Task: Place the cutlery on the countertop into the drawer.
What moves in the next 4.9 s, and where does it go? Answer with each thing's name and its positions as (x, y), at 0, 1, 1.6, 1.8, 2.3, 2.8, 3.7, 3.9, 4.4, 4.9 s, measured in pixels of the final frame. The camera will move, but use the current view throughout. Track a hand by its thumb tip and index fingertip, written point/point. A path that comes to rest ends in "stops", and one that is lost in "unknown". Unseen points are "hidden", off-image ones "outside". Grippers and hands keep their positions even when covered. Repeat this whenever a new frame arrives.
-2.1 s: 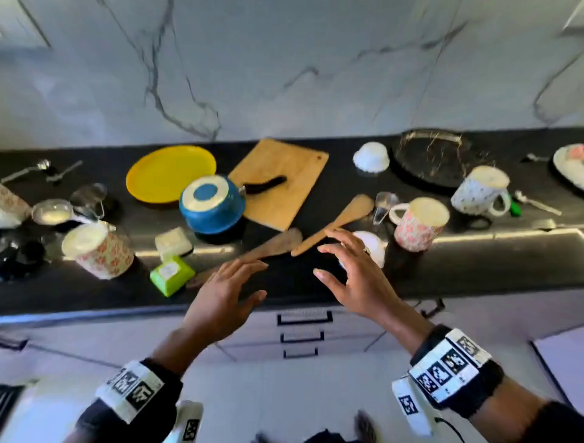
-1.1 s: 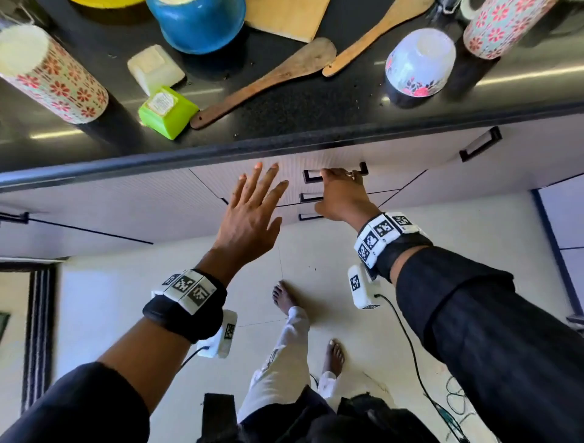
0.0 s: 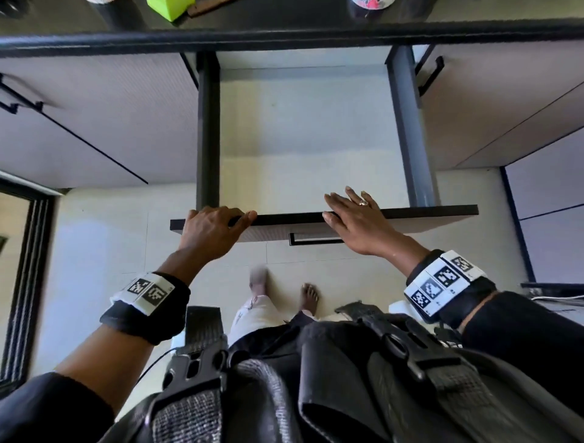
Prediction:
small green square bowl: (171, 7) (171, 7) (171, 7) outside outside (300, 102) (343, 91) (348, 91) stops
small white square bowl: outside outside outside outside outside (366, 83) (375, 88) stops
white floral bowl: (372, 4) (372, 4) (372, 4) (372, 4) (372, 4) (372, 4) (372, 4) (372, 4) (372, 4) outside
left hand: (253, 211)/(245, 220) (177, 88)/(164, 94) (185, 8)/outside (175, 5)/outside outside (304, 117)/(291, 89) (347, 106)/(337, 82) (347, 105)/(342, 80) (371, 72)/(371, 57) (394, 1)/outside
right hand: (327, 212)/(328, 195) (256, 84)/(271, 90) outside outside outside (359, 88)/(366, 79) (370, 99)/(382, 88) (371, 101)/(384, 84) (396, 67)/(406, 54) outside

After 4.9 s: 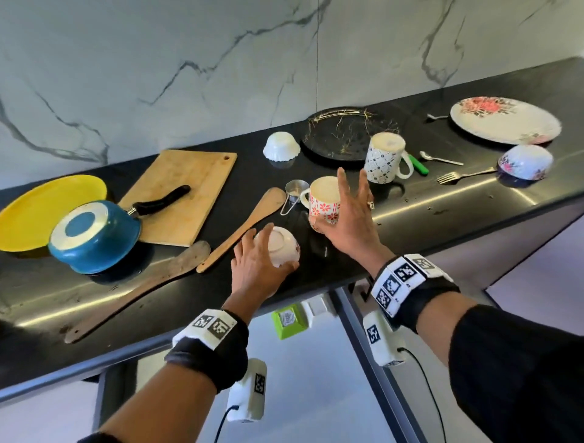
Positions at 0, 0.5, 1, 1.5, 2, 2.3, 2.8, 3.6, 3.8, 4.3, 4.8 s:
white floral bowl: (280, 247) (277, 267) (280, 387) (290, 374) (285, 379) stops
mug with red flowers: (326, 203) (342, 226) (347, 352) (333, 353) (337, 357) stops
steel fork: (467, 174) (467, 174) (467, 174) (467, 174) (467, 174) (467, 174) (467, 174) (462, 177) (460, 183) (443, 189) (426, 228)
left hand: (297, 264)/(271, 227) (297, 284)/(266, 238) (296, 420)/(274, 366) (300, 402)/(285, 351) (306, 423)/(277, 353) (312, 414)/(300, 379) (451, 309)/(454, 309) (493, 198)/(485, 198) (482, 202)/(475, 202) (447, 167)/(454, 173) (431, 220)/(440, 225)
right hand: (312, 221)/(344, 171) (326, 238)/(360, 208) (330, 382)/(351, 331) (320, 378)/(343, 337) (327, 387)/(357, 335) (367, 389)/(374, 345) (537, 293)/(541, 278) (479, 179)/(472, 172) (476, 180)/(476, 183) (465, 173)/(468, 173) (442, 171)/(442, 174)

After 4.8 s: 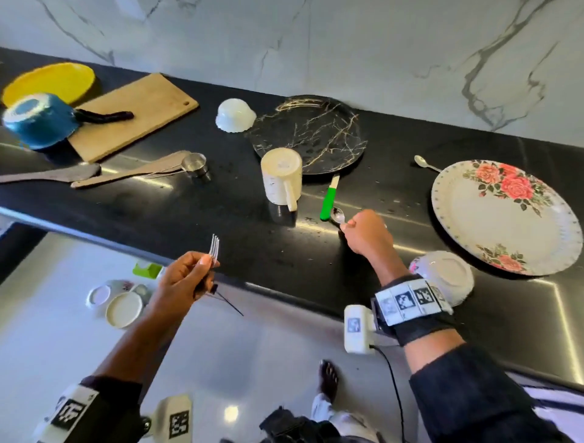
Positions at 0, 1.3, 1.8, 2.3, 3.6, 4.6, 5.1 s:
steel fork: (210, 263) outside outside outside outside hidden hidden
small steel spoon: (342, 220) outside outside outside outside outside outside
left hand: (206, 259)/(218, 269) outside outside outside outside outside outside
right hand: (346, 226)/(350, 231) outside outside outside outside outside outside

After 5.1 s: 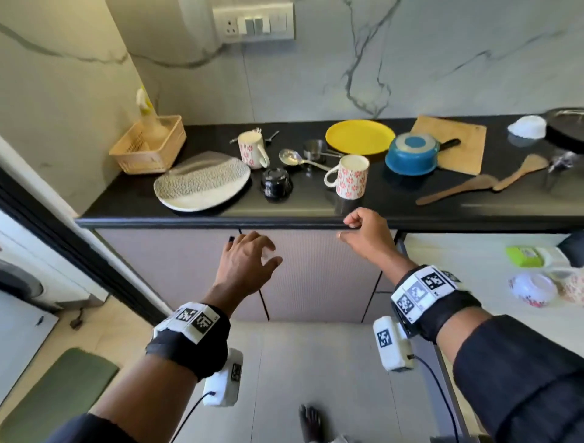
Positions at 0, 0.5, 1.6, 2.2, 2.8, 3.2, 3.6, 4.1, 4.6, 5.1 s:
mug with red flowers: (351, 176) (350, 176) (423, 255) outside outside outside outside outside outside outside
black bowl: (276, 183) (275, 187) (370, 234) (489, 299) (516, 310) (561, 326) (566, 329) (565, 329) (567, 328) (560, 322)
left hand: (281, 260)/(273, 251) (270, 197)/(255, 177) (365, 250)/(368, 205) (499, 326)/(488, 270) (529, 331)/(515, 286) (576, 350)/(551, 303) outside/(553, 307) (583, 356)/(550, 309) outside/(550, 308) (579, 297)/(551, 286)
right hand: (337, 237)/(346, 229) (327, 183)/(365, 159) (387, 249)/(439, 236) outside outside outside outside outside outside outside

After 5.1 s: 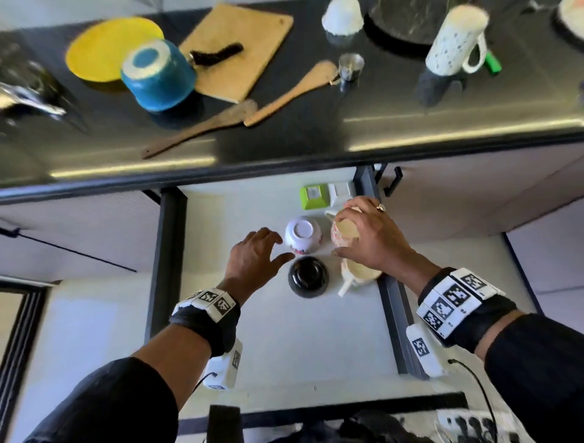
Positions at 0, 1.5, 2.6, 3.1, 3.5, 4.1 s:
dark wooden spatula: (201, 128) (194, 122) (181, 244) (198, 252) (192, 243) (190, 242)
light wooden spatula: (292, 93) (284, 126) (234, 243) stops
left hand: (292, 255)/(279, 242) (181, 153)/(178, 162) (182, 268)/(182, 270) (202, 275)/(195, 267) (193, 269)/(190, 255) (194, 271)/(187, 250)
right hand: (336, 255)/(338, 223) (285, 134)/(293, 133) (231, 257)/(239, 258) (225, 264)/(240, 262) (225, 259)/(238, 254) (223, 260)/(236, 248)

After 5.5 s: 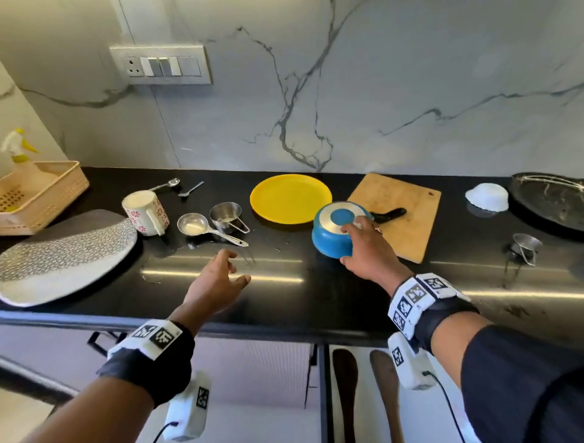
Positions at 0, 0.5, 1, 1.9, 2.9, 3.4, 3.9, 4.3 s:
steel measuring cup with wire handle: (226, 216) (226, 214) (170, 218) (320, 369) (406, 441) outside outside (421, 426)
steel ladle scoop: (194, 225) (194, 225) (198, 225) (392, 400) (460, 435) outside outside (478, 412)
left hand: (250, 278)/(238, 257) (245, 223)/(250, 230) (179, 244)/(185, 247) outside outside outside outside outside
right hand: (344, 261)/(346, 233) (266, 254)/(264, 231) (218, 242)/(229, 230) (441, 438)/outside outside outside outside outside

